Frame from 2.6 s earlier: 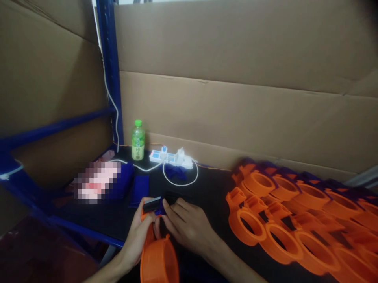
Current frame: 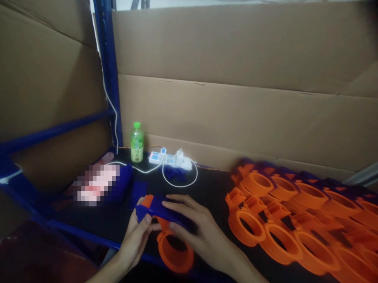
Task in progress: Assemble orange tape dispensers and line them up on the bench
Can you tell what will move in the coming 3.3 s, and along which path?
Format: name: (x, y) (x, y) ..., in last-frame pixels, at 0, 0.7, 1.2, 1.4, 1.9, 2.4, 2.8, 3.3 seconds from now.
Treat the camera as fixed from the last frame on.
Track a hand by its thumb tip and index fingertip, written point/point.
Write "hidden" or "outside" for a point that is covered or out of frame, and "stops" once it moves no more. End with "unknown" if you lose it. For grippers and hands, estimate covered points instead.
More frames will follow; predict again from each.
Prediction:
orange tape dispenser body: (170, 239) (170, 240) (172, 236) (172, 236) (173, 242) (163, 243) (173, 247) (203, 185)
small blue side cap: (142, 213) (140, 218) (144, 219) (145, 215) (146, 217) (149, 248) (151, 230) (191, 163)
blue plastic cover: (167, 211) (167, 217) (173, 215) (175, 212) (170, 218) (180, 250) (176, 233) (201, 168)
left hand: (148, 210)/(147, 193) (149, 212)/(144, 194) (150, 215)/(144, 197) (151, 213)/(146, 195) (155, 215)/(152, 201) (159, 259)/(163, 213) (160, 230)/(155, 201) (154, 205)/(157, 192)
right hand: (172, 223)/(164, 202) (171, 234)/(162, 207) (176, 226)/(169, 204) (180, 223)/(173, 202) (177, 228)/(168, 209) (175, 229)/(173, 217) (180, 220)/(174, 205) (204, 193)/(206, 169)

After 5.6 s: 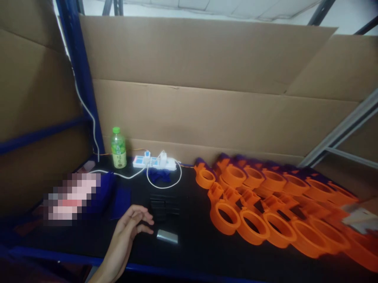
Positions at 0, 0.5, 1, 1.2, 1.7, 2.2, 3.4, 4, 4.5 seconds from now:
orange tape dispenser body: hidden hidden (242, 213) (170, 246) (137, 245) (134, 250) (132, 255) (131, 259) (134, 261)
serrated metal blade: hidden hidden hidden hidden hidden hidden (162, 234) (170, 230) (173, 232)
left hand: (141, 210)/(147, 209) (141, 209)/(148, 211) (146, 228)/(155, 212) (146, 247)/(155, 207) (131, 203)/(150, 213) (137, 205)/(150, 213) (137, 206)/(151, 216) (144, 209)/(154, 216) (146, 213)/(159, 213)

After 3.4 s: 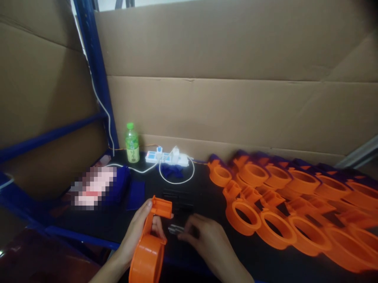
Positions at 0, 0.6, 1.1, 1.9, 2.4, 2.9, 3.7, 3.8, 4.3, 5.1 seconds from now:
orange tape dispenser body: (149, 245) (148, 249) (150, 250) (154, 253) (152, 251) (139, 244) (151, 246) (153, 247) (158, 252) (152, 245)
serrated metal blade: (176, 229) (185, 226) (188, 228) (173, 213) (171, 207) (154, 196) (159, 197) (160, 198) (158, 201) (154, 198)
black plastic roller: hidden hidden hidden hidden hidden (176, 212) (174, 205) (169, 205) (160, 206) (157, 204)
left hand: (152, 199)/(166, 210) (159, 203)/(169, 210) (161, 207)/(173, 208) (167, 215)/(176, 216) (164, 209)/(174, 218) (144, 196)/(157, 215) (149, 199)/(167, 210) (152, 200)/(166, 206) (155, 205)/(166, 209) (152, 201)/(166, 217)
right hand: (182, 233)/(188, 235) (184, 219)/(189, 228) (184, 219)/(189, 229) (175, 215)/(182, 220) (167, 204)/(174, 211) (182, 215)/(177, 210) (179, 207)/(177, 201) (177, 207)/(175, 200) (168, 210)/(163, 200) (179, 169)/(181, 164)

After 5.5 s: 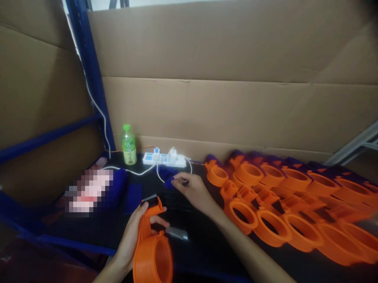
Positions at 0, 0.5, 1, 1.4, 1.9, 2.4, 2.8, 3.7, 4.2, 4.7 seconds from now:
orange tape dispenser body: (152, 247) (157, 247) (156, 252) (158, 253) (166, 252) (162, 241) (157, 244) (171, 244) (171, 242) (168, 248)
small blue side cap: (169, 183) (158, 203) (158, 207) (158, 209) (157, 205) (142, 205) (139, 211) (137, 217) (141, 214) (141, 226)
blue plastic cover: (133, 198) (133, 198) (133, 198) (133, 198) (133, 198) (133, 198) (135, 196) (157, 214) (166, 213) (170, 231)
left hand: (149, 202)/(162, 207) (150, 204)/(151, 197) (151, 206)/(155, 205) (153, 208)/(157, 209) (151, 208)/(161, 204) (146, 206)/(158, 207) (141, 205)/(164, 210) (140, 213)/(139, 201) (144, 214)/(141, 199) (147, 225)/(143, 202)
right hand: (174, 178)/(173, 179) (165, 208)/(160, 202) (166, 213)/(159, 207) (168, 216)/(160, 208) (169, 212)/(160, 206) (156, 184)/(153, 185) (140, 186)/(145, 183) (163, 226)/(164, 218) (167, 223)/(170, 213) (166, 219)/(170, 216)

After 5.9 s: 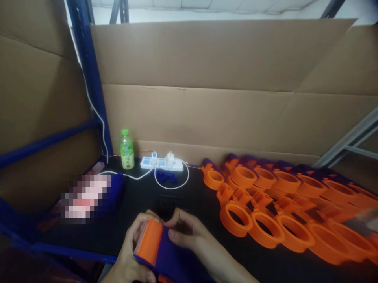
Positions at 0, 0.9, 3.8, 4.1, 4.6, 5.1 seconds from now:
small blue side cap: (144, 262) (145, 250) hidden hidden hidden hidden
orange tape dispenser body: hidden hidden (284, 212) (168, 238) (149, 243) (144, 249)
left hand: (147, 279)/(156, 222) (157, 263)/(159, 216) (155, 215)/(164, 215) (152, 222)/(163, 206) (150, 212)/(152, 207) (145, 211)/(150, 221)
right hand: (168, 229)/(171, 230) (172, 225)/(170, 227) (303, 217)/(301, 217) (178, 237)/(175, 233) (175, 238)/(170, 236) (175, 239)/(173, 241)

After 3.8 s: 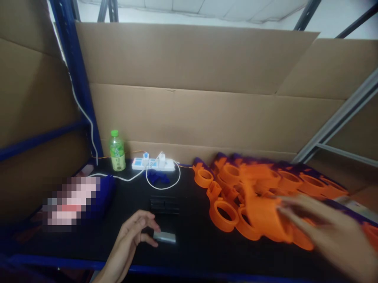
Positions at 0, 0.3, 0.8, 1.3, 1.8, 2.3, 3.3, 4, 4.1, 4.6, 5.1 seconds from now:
orange tape dispenser body: (264, 204) (157, 238) (138, 245) (133, 251) (134, 256) (136, 259) (145, 270) (139, 260) (141, 261) (141, 259) (150, 259)
serrated metal blade: hidden hidden hidden (158, 237) (175, 225) (176, 228) (170, 228) (158, 211) (160, 212) (154, 207) (158, 211)
black plastic roller: hidden hidden hidden hidden hidden hidden hidden hidden hidden (175, 211) (168, 216)
left hand: (145, 216)/(154, 215) (141, 222)/(152, 206) (139, 213)/(142, 208) (135, 212)/(140, 222) (144, 216)/(148, 224) (148, 221)/(148, 238) (161, 237)/(168, 232) (152, 220)/(158, 215) (151, 220)/(157, 214) (148, 217)/(153, 214) (154, 224)/(156, 217)
right hand: (279, 208)/(278, 209) (167, 236)/(164, 232) (166, 237)/(160, 236) (166, 238)/(163, 241) (177, 215)/(180, 223) (178, 219)/(180, 226) (174, 228)/(177, 235) (176, 207)/(174, 208) (178, 212)/(174, 210) (185, 215)/(178, 210) (174, 220)/(169, 214)

